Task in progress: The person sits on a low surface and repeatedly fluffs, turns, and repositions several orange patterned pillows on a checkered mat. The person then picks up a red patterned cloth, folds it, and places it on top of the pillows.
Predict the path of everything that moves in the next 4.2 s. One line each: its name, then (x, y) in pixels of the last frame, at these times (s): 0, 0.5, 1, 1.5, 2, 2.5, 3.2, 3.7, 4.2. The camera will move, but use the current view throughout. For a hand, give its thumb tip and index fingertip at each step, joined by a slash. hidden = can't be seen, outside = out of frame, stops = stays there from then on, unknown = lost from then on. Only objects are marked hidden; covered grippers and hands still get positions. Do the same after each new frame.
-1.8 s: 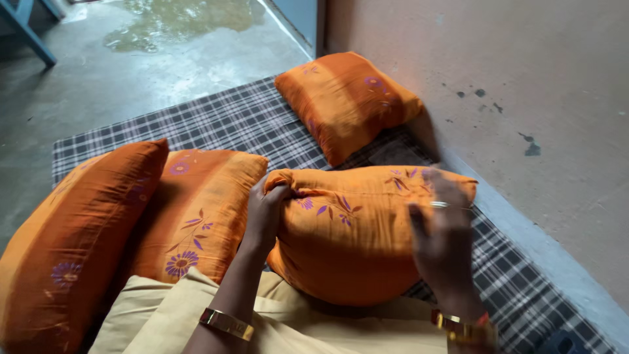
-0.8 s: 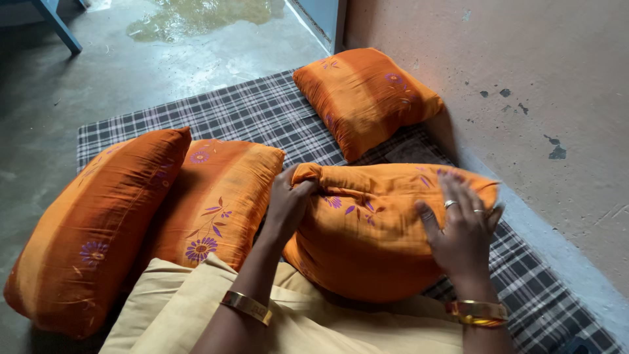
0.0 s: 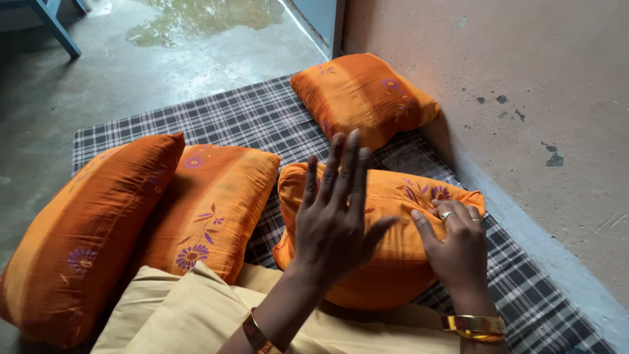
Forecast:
orange striped floral pillow: (378, 231) (378, 232) (401, 223) (394, 223) (395, 224) (388, 226) (381, 224) (399, 219) (406, 201)
left hand: (390, 217)/(350, 157) (377, 223)/(338, 180) (335, 180)/(295, 154) (375, 211)/(336, 149) (366, 201)/(348, 163) (360, 199)/(346, 171) (319, 181)/(321, 168) (324, 189)/(334, 199) (367, 218)/(340, 217)
right hand: (416, 214)/(434, 211) (433, 203)/(468, 186) (464, 203)/(485, 184) (389, 230)/(404, 181) (409, 241)/(433, 191) (402, 212)/(416, 174) (449, 202)/(485, 179) (414, 210)/(455, 170) (424, 216)/(442, 185)

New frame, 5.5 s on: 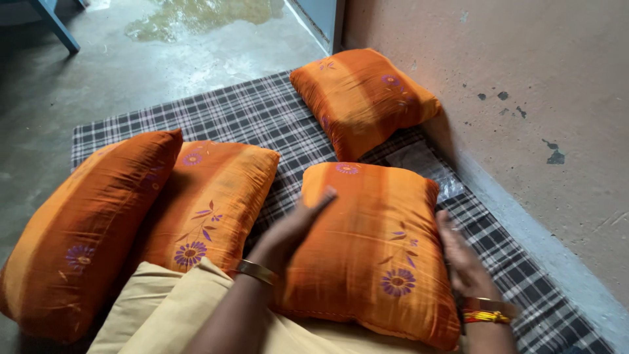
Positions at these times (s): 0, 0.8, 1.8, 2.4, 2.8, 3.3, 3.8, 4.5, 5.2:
orange striped floral pillow: (371, 251) (378, 249) (385, 204) (395, 215) (359, 208) (345, 256) (352, 256) (387, 259) (379, 258)
left hand: (336, 186)/(334, 177) (351, 201)/(342, 180) (310, 175)/(315, 155) (331, 175)/(325, 162) (399, 236)/(388, 231) (369, 218)/(348, 195) (361, 217)/(344, 196) (363, 235)/(325, 216) (374, 234)/(359, 200)
right hand: (448, 212)/(434, 217) (430, 216)/(408, 215) (464, 212)/(454, 196) (520, 209)/(512, 186) (480, 203)/(479, 187) (377, 259)/(384, 229) (398, 242)/(409, 222) (432, 229)/(462, 202) (396, 235)/(409, 204)

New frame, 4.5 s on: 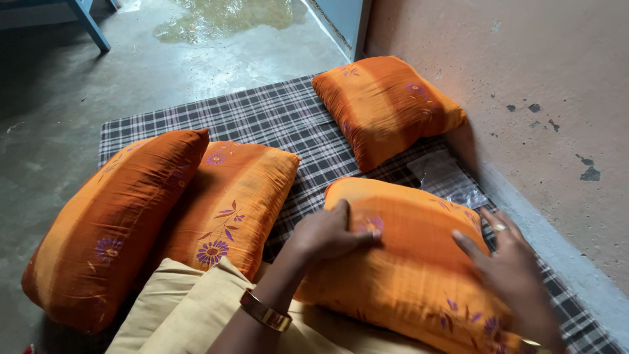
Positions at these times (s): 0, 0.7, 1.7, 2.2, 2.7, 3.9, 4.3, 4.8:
orange striped floral pillow: (403, 264) (394, 263) (427, 209) (420, 216) (416, 236) (406, 249) (406, 260) (423, 261)
left hand: (380, 239)/(341, 218) (390, 238)/(375, 203) (353, 180)/(327, 145) (358, 183)/(362, 182) (305, 151)/(324, 175) (437, 223)/(396, 162) (398, 219)/(367, 206) (364, 212)/(352, 185)
right hand: (450, 235)/(482, 209) (413, 240)/(427, 209) (536, 221)/(534, 195) (522, 216)/(495, 199) (530, 209)/(531, 208) (531, 222)/(506, 232) (554, 214)/(508, 240) (461, 219)/(454, 211)

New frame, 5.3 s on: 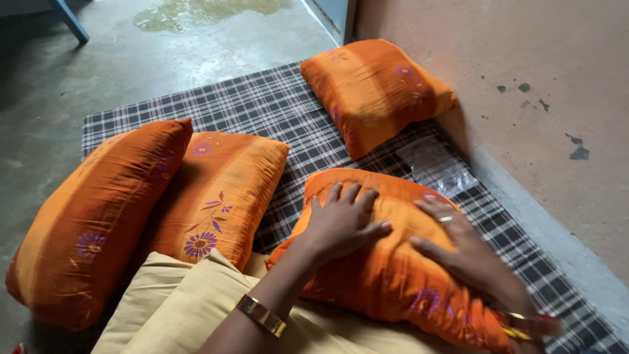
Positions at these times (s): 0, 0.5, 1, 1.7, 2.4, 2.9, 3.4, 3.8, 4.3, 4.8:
orange striped floral pillow: (395, 254) (389, 248) (394, 251) (362, 247) (377, 244) (389, 214) (401, 214) (390, 219) (395, 210) (398, 220)
left hand: (388, 220)/(372, 185) (387, 219)/(372, 185) (377, 222)/(371, 194) (346, 191)/(329, 153) (336, 172)/(311, 170) (329, 161)/(320, 162) (338, 170)/(332, 166) (308, 159)/(310, 155) (288, 160)/(295, 167) (332, 202)/(332, 222)
right hand: (408, 238)/(417, 196) (479, 240)/(516, 203) (402, 221)/(415, 200) (377, 206)/(395, 179) (439, 199)/(446, 194) (482, 203)/(456, 201) (529, 205)/(498, 185) (482, 206)/(461, 194) (512, 209)/(480, 198) (465, 228)/(435, 242)

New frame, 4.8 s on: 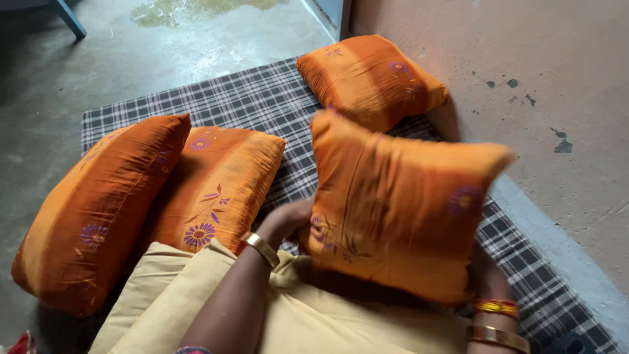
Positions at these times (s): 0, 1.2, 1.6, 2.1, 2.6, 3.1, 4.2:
orange striped floral pillow: (398, 208) (390, 208) (389, 213) (385, 211) (385, 214) (390, 223) (385, 230)
left hand: (334, 190)/(333, 210) (346, 170)/(329, 171) (345, 164)/(322, 162) (341, 161)/(312, 144) (366, 179)/(337, 152) (349, 162)/(332, 158) (360, 196)/(350, 195)
right hand: (463, 215)/(433, 229) (456, 197)/(443, 205) (460, 194)/(430, 195) (470, 193)/(466, 193) (455, 194)/(459, 192) (469, 200)/(436, 199) (447, 202)/(446, 206)

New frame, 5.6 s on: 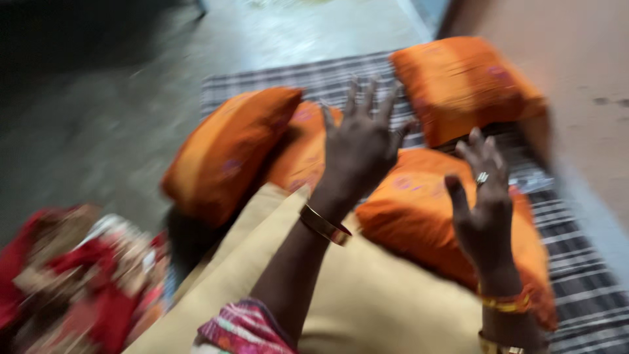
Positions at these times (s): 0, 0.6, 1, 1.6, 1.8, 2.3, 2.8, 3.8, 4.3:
red and beige patterned cloth: (88, 275) (88, 275) (264, 132) (351, 113) (358, 185) (369, 186) (348, 203) (341, 207) (357, 234)
left hand: (414, 121)/(395, 81) (315, 152)/(275, 110) (252, 147)/(255, 155) (282, 148)/(288, 150) (280, 165)/(288, 162) (234, 166)/(273, 155) (268, 170)/(270, 161) (295, 172)/(308, 168) (351, 211)/(343, 164)
right hand: (443, 173)/(457, 142) (331, 144)/(334, 126) (354, 153)/(353, 154) (432, 163)/(426, 144) (464, 205)/(475, 192) (434, 210)/(473, 176) (375, 240)/(385, 234) (440, 203)/(436, 192) (422, 291)/(409, 263)

